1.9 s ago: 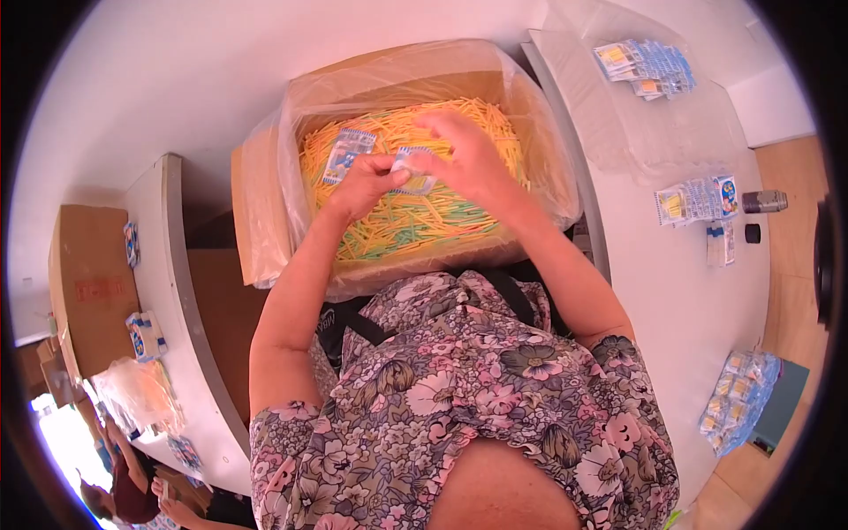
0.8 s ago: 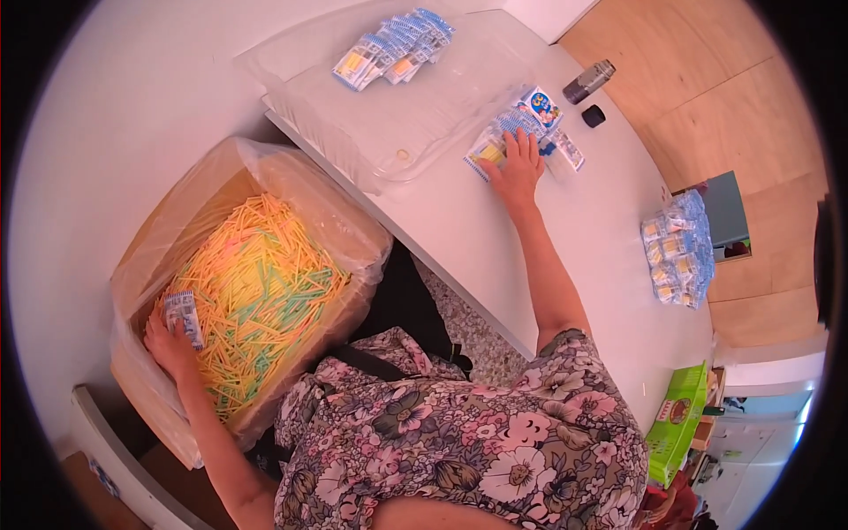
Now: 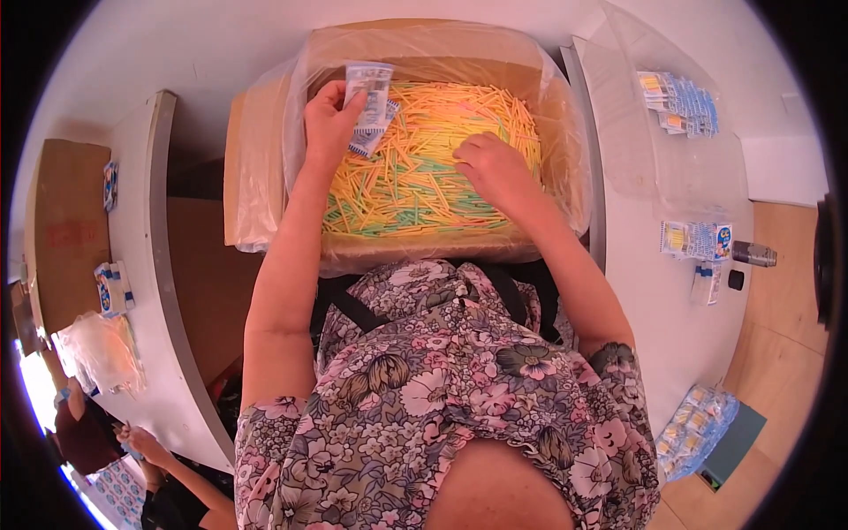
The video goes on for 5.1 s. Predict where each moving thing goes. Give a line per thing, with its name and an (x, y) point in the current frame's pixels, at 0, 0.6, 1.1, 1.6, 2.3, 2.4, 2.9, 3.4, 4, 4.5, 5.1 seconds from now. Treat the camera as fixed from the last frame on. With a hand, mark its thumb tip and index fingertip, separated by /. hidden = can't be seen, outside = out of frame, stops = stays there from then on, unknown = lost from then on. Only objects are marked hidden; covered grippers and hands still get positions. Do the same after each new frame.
blue and white plastic packet: (368, 93) (372, 94) (365, 87) (372, 88) (435, 172) (438, 174) (436, 168) (441, 178) (431, 150) (429, 140) (435, 153)
bunch of yellow sticks: hidden hidden (451, 98) (449, 101) (439, 121) (438, 123) (428, 122) (445, 126) (503, 185) (479, 206) (471, 129)
left hand: (366, 94)/(362, 91) (375, 90)/(375, 88) (365, 90)/(365, 87) (371, 91)/(372, 89) (438, 166)/(443, 160) (438, 167)/(444, 163) (434, 158)/(435, 152) (436, 172)/(439, 167) (425, 138)/(429, 140) (421, 136)/(422, 137) (430, 146)/(434, 143)
right hand: (460, 164)/(462, 155) (458, 145)/(454, 139) (437, 99)/(435, 104) (438, 82)/(434, 88) (430, 120)/(434, 108) (436, 124)/(439, 107) (476, 113)/(478, 132) (420, 127)/(433, 125) (491, 165)/(503, 173) (473, 209)/(487, 206) (453, 104)/(469, 115)

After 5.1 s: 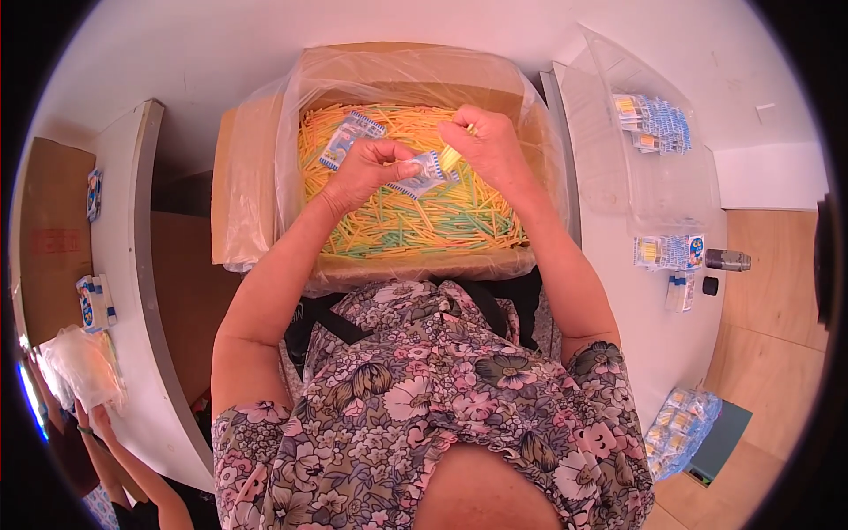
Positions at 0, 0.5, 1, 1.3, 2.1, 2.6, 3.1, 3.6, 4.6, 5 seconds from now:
blue and white plastic packet: (421, 175) (407, 152) (535, 257) (571, 342) (565, 327) (614, 315) (655, 302) (637, 253) (646, 251) (646, 251)
left hand: (415, 168)/(418, 165) (398, 154)/(401, 151) (395, 170)/(391, 154) (550, 196)/(546, 180) (648, 240)/(647, 227) (577, 153)/(574, 141) (319, 108)/(320, 102) (326, 120)/(324, 114) (370, 126)/(364, 120) (363, 122)/(357, 117)
right hand: (439, 128)/(453, 139) (426, 143)/(433, 128) (557, 270)/(561, 264) (586, 349)/(594, 344) (583, 334)/(591, 327) (575, 330)/(584, 323) (668, 307)/(675, 302) (652, 250)/(663, 244) (438, 127)/(436, 117) (453, 124)/(455, 122)

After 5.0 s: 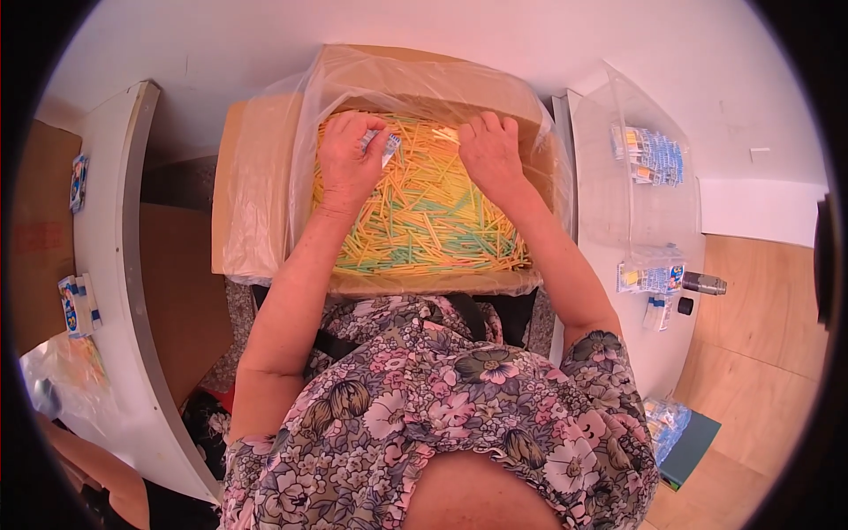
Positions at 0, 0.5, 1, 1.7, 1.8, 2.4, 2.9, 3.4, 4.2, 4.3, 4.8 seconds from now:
blue and white plastic packet: (382, 146) (382, 153) (365, 153) (365, 153) (365, 153) (365, 153) (365, 153) (365, 153) (359, 147) (361, 146) (460, 186)
bunch of yellow and orange sticks: (450, 135) (448, 141) (447, 156) (467, 204) (474, 206) (462, 210) (457, 200) hidden hidden hidden hidden
left hand: (383, 134)/(378, 129) (380, 133)/(374, 128) (433, 174)/(433, 161) (475, 212)/(481, 216) (480, 213)/(485, 220) (472, 199)/(476, 197) (470, 208)/(473, 205) (489, 236)/(481, 210) (342, 137)/(332, 125) (346, 135)/(338, 125) (451, 182)/(455, 180)
right hand: (468, 143)/(471, 142) (443, 121)/(438, 127) (450, 138)/(435, 136) (472, 198)/(447, 177) (480, 214)/(477, 158) (457, 241)/(460, 174) (465, 229)/(479, 176) (473, 188)/(479, 201) (467, 234)/(481, 240) (468, 235)/(482, 240) (474, 238)/(490, 243)

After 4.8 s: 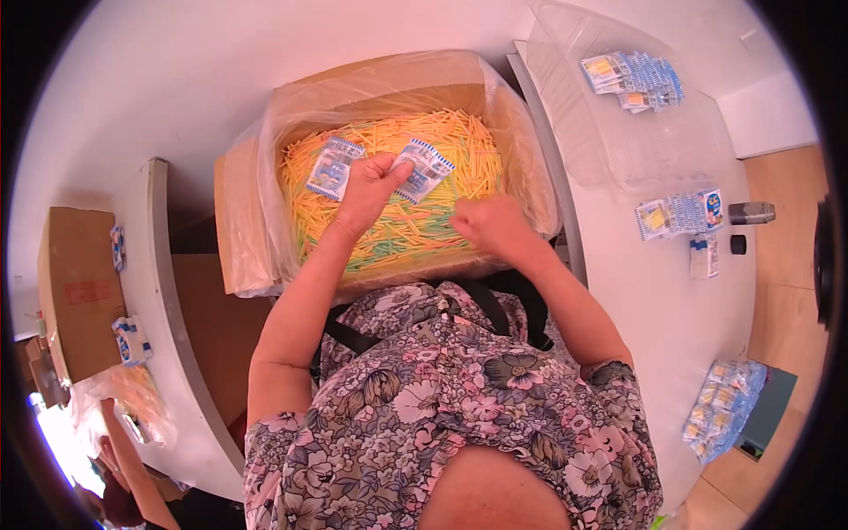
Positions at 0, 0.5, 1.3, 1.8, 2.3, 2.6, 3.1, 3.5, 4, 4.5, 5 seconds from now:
blue and white plastic packet: (421, 170) (440, 174) (443, 179) (437, 180) (535, 256) (650, 221) stops
blue and white plastic packet: (334, 168) (334, 168) (334, 168) (334, 168) (334, 168) (334, 168) (341, 158) (328, 144) (365, 148) (428, 217) (417, 185)
bunch of yellow and orange sticks: hidden (479, 171) (462, 160) hidden hidden hidden hidden hidden hidden hidden hidden
bunch of yellow sticks: hidden hidden hidden hidden hidden hidden hidden hidden (446, 160) (420, 171) (469, 154)
left hand: (410, 168)/(417, 166) (424, 180)/(429, 172) (432, 184)/(438, 176) (428, 177)/(436, 178) (372, 168)/(371, 154) (311, 173)/(302, 150) (316, 163)/(310, 153) (321, 149)/(314, 147) (359, 153)/(361, 135) (421, 208)/(424, 206) (410, 182)/(416, 180)
right hand: (454, 216)/(474, 218) (467, 134)/(482, 153) (440, 131)/(462, 142) (428, 150)/(444, 146) (553, 244)/(560, 227) (668, 222)/(680, 214) (586, 237)/(591, 223) (437, 169)/(437, 161) (446, 167)/(450, 162) (413, 176)/(419, 179) (450, 153)/(457, 161)

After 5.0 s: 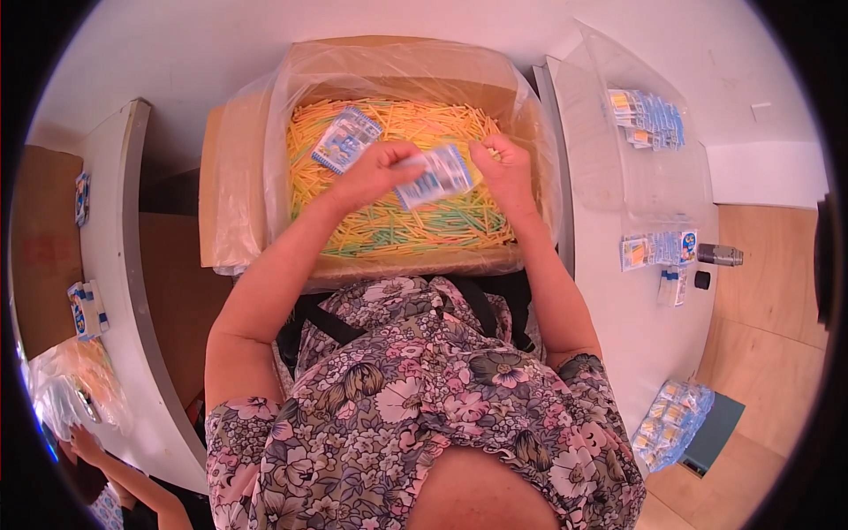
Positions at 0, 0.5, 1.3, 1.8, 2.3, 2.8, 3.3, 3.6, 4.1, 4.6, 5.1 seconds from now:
blue and white plastic packet: (432, 176) (423, 156) (439, 175) (448, 170) (626, 251) stops
blue and white plastic packet: (346, 140) (346, 140) (346, 140) (346, 140) (346, 140) (346, 140) (355, 138) (368, 142) (349, 140) stops
bunch of yellow sticks: (486, 155) (489, 210) (470, 155) hidden hidden hidden hidden hidden hidden hidden hidden
bunch of yellow sticks: hidden hidden hidden hidden hidden hidden hidden (457, 147) (426, 158) (403, 176) hidden
left hand: (423, 171)/(427, 170) (411, 155)/(420, 155) (419, 178)/(426, 170) (424, 174)/(427, 171) (317, 139)/(313, 107) (326, 134)/(316, 115) (339, 124)/(328, 114) (376, 130)/(363, 118) (431, 184)/(427, 185) (416, 159)/(424, 150) (438, 202)/(438, 167)
right hand: (468, 150)/(472, 159) (479, 187)/(485, 202) (460, 128)/(469, 137) (461, 169)/(468, 157) (637, 252)/(646, 246) (508, 218)/(510, 214) (443, 162)/(439, 163) (454, 153)/(462, 153) (418, 176)/(431, 154) (394, 197)/(389, 137) (399, 160)/(411, 156)

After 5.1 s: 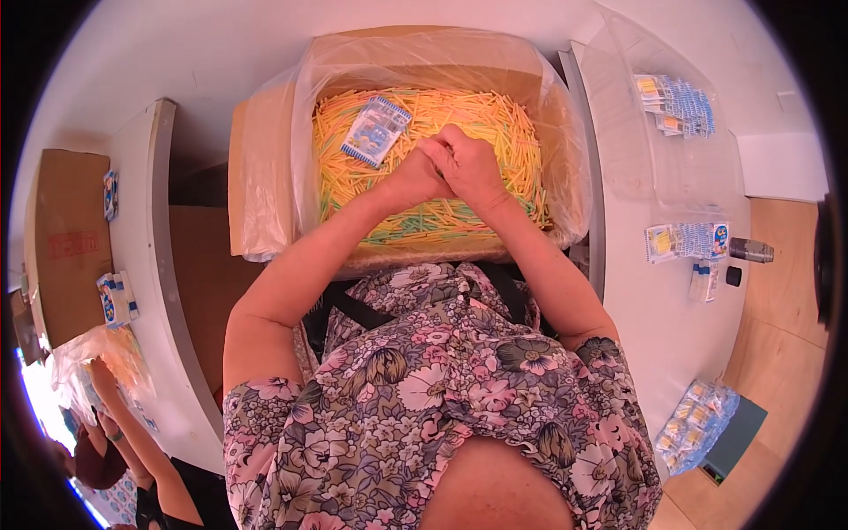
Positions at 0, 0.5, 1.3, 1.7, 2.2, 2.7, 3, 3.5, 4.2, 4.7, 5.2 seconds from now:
blue and white plastic packet: (376, 130) (381, 127) (414, 120) (452, 151) (448, 149) (460, 170) (467, 168) (659, 251) (658, 237) stops
blue and white plastic packet: hidden hidden (375, 123) (375, 123) (375, 123) (375, 123) (375, 123) (375, 123) (375, 123) (382, 117) (380, 98)
bunch of yellow sticks: hidden hidden (490, 191) (482, 198) (505, 181) (481, 151) hidden hidden hidden hidden hidden
left hand: (466, 190)/(466, 155) (366, 134)/(350, 112) (397, 116)/(402, 118) (432, 144)/(438, 145) (438, 156)/(442, 151) (446, 174)/(454, 168) (452, 167)/(453, 168) (349, 123)/(343, 102) (372, 137)/(354, 119) (365, 118)/(360, 110) (374, 104)/(373, 97)
right hand: (426, 148)/(438, 144) (464, 208)/(478, 208) (484, 167)/(498, 177) (467, 173)/(484, 181) (487, 149)/(501, 165) (467, 127)/(482, 134) (480, 153)/(488, 149) (668, 260)/(671, 255) (512, 179)/(515, 174) (478, 137)/(476, 132) (489, 120)/(494, 116)

